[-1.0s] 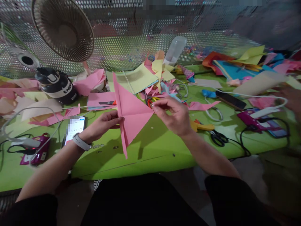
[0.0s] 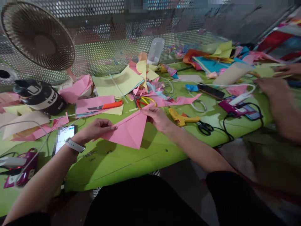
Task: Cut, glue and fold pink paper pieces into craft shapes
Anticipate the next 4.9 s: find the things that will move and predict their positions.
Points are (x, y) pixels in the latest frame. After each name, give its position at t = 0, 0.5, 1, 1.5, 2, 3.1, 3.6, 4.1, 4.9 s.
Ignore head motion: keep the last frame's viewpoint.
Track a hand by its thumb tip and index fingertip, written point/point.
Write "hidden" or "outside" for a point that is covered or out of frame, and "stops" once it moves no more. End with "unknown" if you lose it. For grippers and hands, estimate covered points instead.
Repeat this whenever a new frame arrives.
folded pink paper triangle: (131, 130) (126, 134) (123, 119) (121, 139) (125, 140) (104, 123) (117, 132) (110, 125) (121, 127)
left hand: (119, 130)/(113, 134) (106, 130)/(105, 131) (101, 119)/(104, 117) (106, 113)/(105, 106) (133, 159)/(132, 135) (113, 122)/(114, 121) (112, 120)/(113, 118) (104, 114)/(104, 114) (115, 126)/(114, 131)
right hand: (140, 111)/(142, 113) (155, 115)/(155, 116) (138, 118)/(136, 118) (132, 143)/(136, 143) (142, 144)/(135, 139) (122, 125)/(119, 117) (115, 124)/(122, 127) (126, 121)/(129, 124) (136, 123)/(134, 115)

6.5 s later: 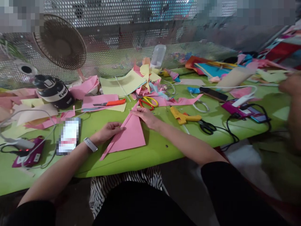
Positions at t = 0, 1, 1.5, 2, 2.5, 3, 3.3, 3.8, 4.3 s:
left hand: (127, 129)/(125, 132) (125, 129)/(125, 131) (117, 129)/(115, 132) (121, 128)/(119, 118) (122, 145)/(117, 125) (122, 137)/(117, 125) (124, 126)/(119, 123) (122, 130)/(119, 128) (115, 130)/(115, 130)

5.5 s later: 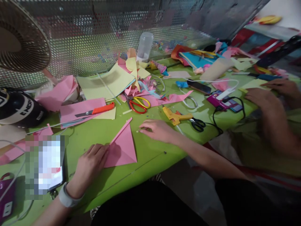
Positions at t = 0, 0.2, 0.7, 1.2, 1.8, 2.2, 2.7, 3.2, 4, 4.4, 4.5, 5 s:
scissors with red and yellow handles: (136, 103) (136, 103) (136, 103) (136, 103) (136, 103) (136, 103) (136, 103) (136, 103) (136, 103) (133, 102) (134, 103) (149, 101)
right hand: (140, 129)/(139, 129) (143, 112)/(141, 113) (147, 132)/(145, 130) (161, 122)/(159, 123) (152, 87)/(151, 89) (123, 97)/(121, 98) (109, 106)/(108, 107) (133, 91)/(131, 92) (119, 95)/(112, 87) (139, 109)/(141, 104) (140, 110)/(140, 104) (147, 101)/(153, 102)

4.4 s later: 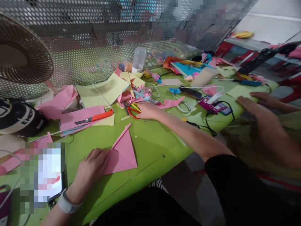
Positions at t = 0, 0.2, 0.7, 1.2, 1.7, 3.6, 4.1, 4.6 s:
folded pink paper triangle: (121, 154) (121, 154) (121, 154) (121, 154) (114, 151) (116, 146) stops
scissors with red and yellow handles: (132, 109) (132, 110) (144, 112) (150, 123) (142, 113) (163, 154) (164, 162) (162, 163)
left hand: (108, 157)/(109, 153) (108, 157)/(109, 152) (104, 158)/(107, 153) (102, 156)/(104, 151) (118, 139)/(119, 139) (125, 179)/(120, 153) (126, 172)/(121, 148) (126, 170)/(121, 147)
right hand: (138, 116)/(139, 111) (138, 117)/(138, 111) (144, 108)/(150, 109) (148, 114)/(152, 122) (145, 121)/(147, 105) (159, 159)/(167, 159) (162, 167)/(168, 168) unknown

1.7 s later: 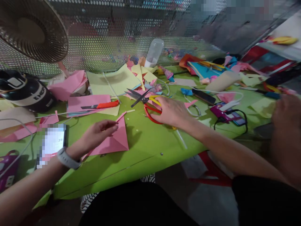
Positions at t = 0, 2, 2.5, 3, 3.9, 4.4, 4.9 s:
folded pink paper triangle: (113, 137) (117, 133) stops
scissors with red and yellow handles: (148, 104) (161, 148) (162, 155) (159, 156) (155, 157) stops
left hand: (119, 126)/(120, 127) (120, 165)/(119, 141) (122, 159)/(121, 136) (122, 157)/(121, 136) unknown
right hand: (148, 115)/(154, 99) (156, 153)/(165, 154) (158, 160)/(163, 163) unknown

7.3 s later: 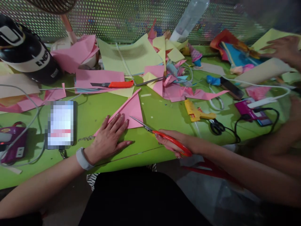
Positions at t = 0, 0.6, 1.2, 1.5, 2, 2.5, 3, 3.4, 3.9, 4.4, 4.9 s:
scissors with red and yellow handles: (160, 135) (160, 137) (157, 135) (157, 135) (155, 132) (153, 132) (151, 131) (150, 130) stops
left hand: (131, 143)/(131, 120) (131, 143)/(131, 121) (131, 144)/(131, 122) (129, 139)/(121, 113) (128, 141)/(122, 116) (128, 142)/(122, 117) unknown
right hand: (151, 139)/(161, 144) (150, 140)/(159, 144) (148, 135)/(157, 142) (148, 136)/(158, 143) (143, 134)/(153, 142) (143, 133)/(152, 142) (142, 132)/(149, 140) (141, 132)/(150, 139) (139, 130)/(147, 138) (141, 130)/(148, 139) (143, 125)/(150, 139)

